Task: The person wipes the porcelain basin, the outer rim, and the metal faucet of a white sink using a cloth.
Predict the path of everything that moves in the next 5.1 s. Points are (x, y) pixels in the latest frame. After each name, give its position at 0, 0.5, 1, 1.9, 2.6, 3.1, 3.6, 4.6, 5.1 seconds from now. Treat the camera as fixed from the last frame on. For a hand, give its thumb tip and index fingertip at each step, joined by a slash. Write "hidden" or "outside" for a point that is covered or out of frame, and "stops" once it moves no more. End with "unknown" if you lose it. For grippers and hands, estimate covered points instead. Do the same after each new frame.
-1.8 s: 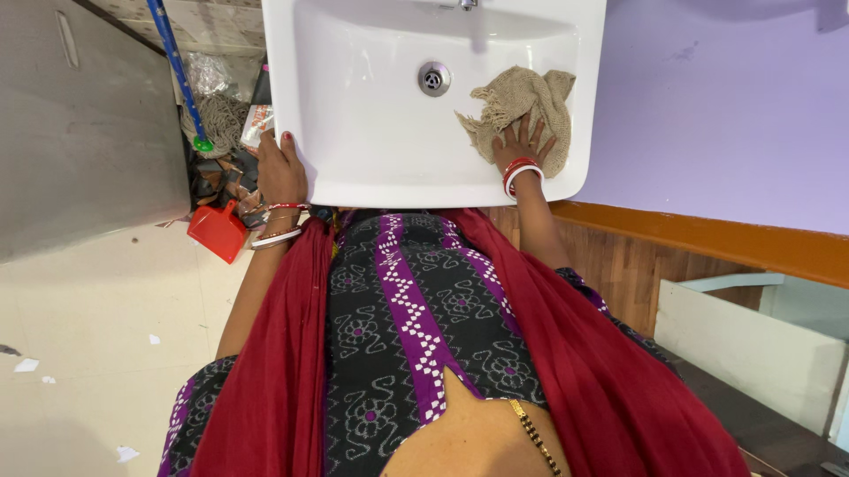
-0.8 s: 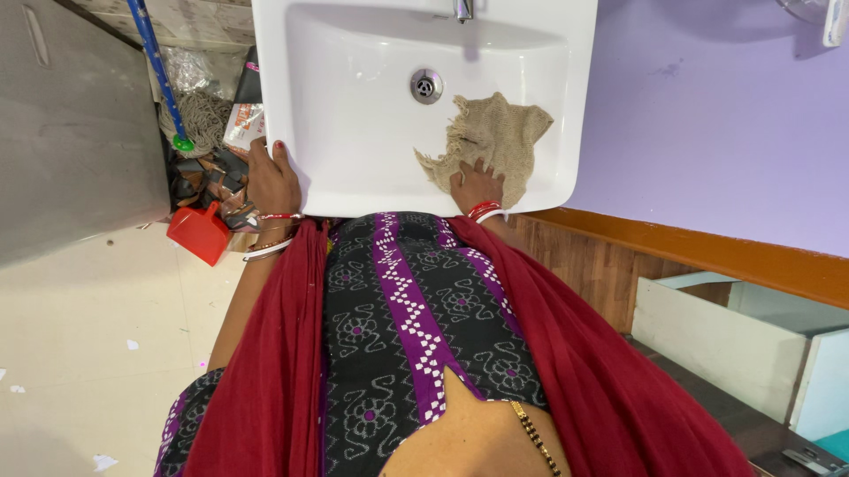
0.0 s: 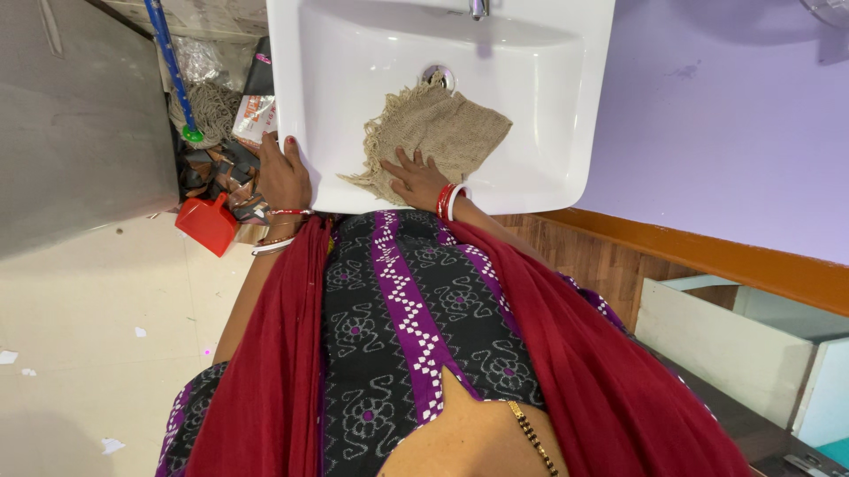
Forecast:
beige frayed cloth: (431, 138) (402, 122) (394, 105) (415, 131) (376, 116) (361, 83) (403, 74) (545, 108) (539, 144)
left hand: (289, 137)/(278, 135) (289, 139)/(282, 141) (287, 139)/(279, 139) (289, 137)/(281, 137) (291, 134)/(283, 137) (287, 135)/(278, 131) (283, 132)/(276, 133) (297, 107)/(261, 83) (300, 96)/(278, 80)
right hand: (391, 183)/(383, 160) (352, 168)/(341, 137) (345, 142)/(340, 109) (412, 117)/(419, 101) (336, 142)/(343, 100) (329, 95)/(328, 61) (379, 67)/(380, 38) (531, 113)/(545, 86) (528, 164)/(547, 139)

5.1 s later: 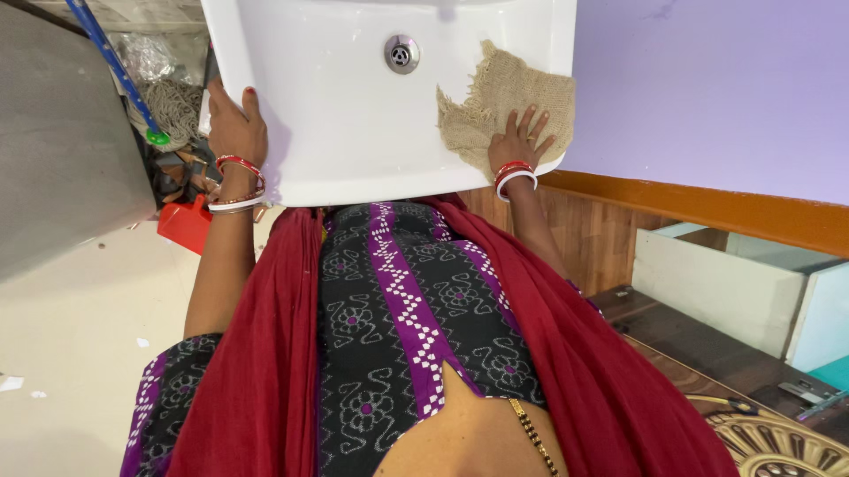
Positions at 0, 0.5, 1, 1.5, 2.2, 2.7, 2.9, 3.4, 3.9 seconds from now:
beige frayed cloth: (509, 114) (455, 141) (378, 144) (353, 118) (306, 137) (315, 147) (339, 149) (425, 150) (514, 135)
right hand: (501, 137)/(518, 108) (450, 157)/(454, 139) (364, 161)/(370, 136) (322, 142)/(337, 101) (288, 179)/(289, 141) (322, 193)/(325, 187) (348, 190)/(338, 179) (427, 177)/(425, 160) (513, 153)/(532, 137)

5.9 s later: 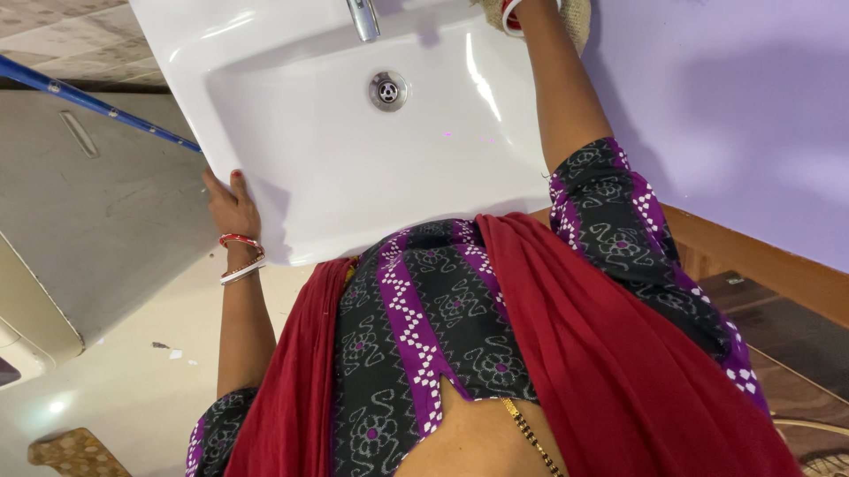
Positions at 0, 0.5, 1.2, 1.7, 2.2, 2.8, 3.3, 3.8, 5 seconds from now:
beige frayed cloth: hidden hidden outside outside (265, 0) (205, 16) (198, 59) (245, 133) (333, 210)
left hand: (235, 172)/(213, 163) (237, 172)/(217, 163) (236, 169)/(208, 155) (235, 164)/(216, 154) (240, 165)/(214, 155) (234, 163)/(210, 157) (213, 168)/(192, 153) (197, 186)/(168, 159) (211, 180)/(220, 165)

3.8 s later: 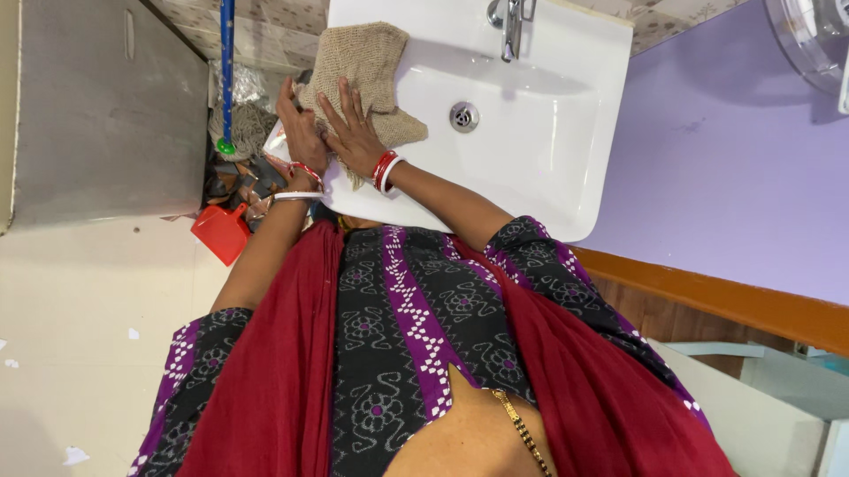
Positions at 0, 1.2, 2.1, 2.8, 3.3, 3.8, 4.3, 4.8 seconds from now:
beige frayed cloth: (356, 93) (406, 185) (533, 160) (537, 128) (532, 126) (477, 115) (416, 105) (382, 121)
left hand: (306, 110)/(288, 78) (307, 115)/(317, 107) (326, 116)/(316, 114) (326, 114)/(313, 111) (330, 111)/(313, 109) (330, 111)/(315, 105) (328, 110)/(312, 111) (329, 110)/(311, 113)
right hand: (326, 135)/(320, 95) (415, 220)/(405, 201) (507, 188)/(524, 162) (513, 137)/(538, 116) (499, 118)/(535, 107) (436, 107)/(464, 98) (381, 127)/(396, 101) (355, 174)/(360, 140)

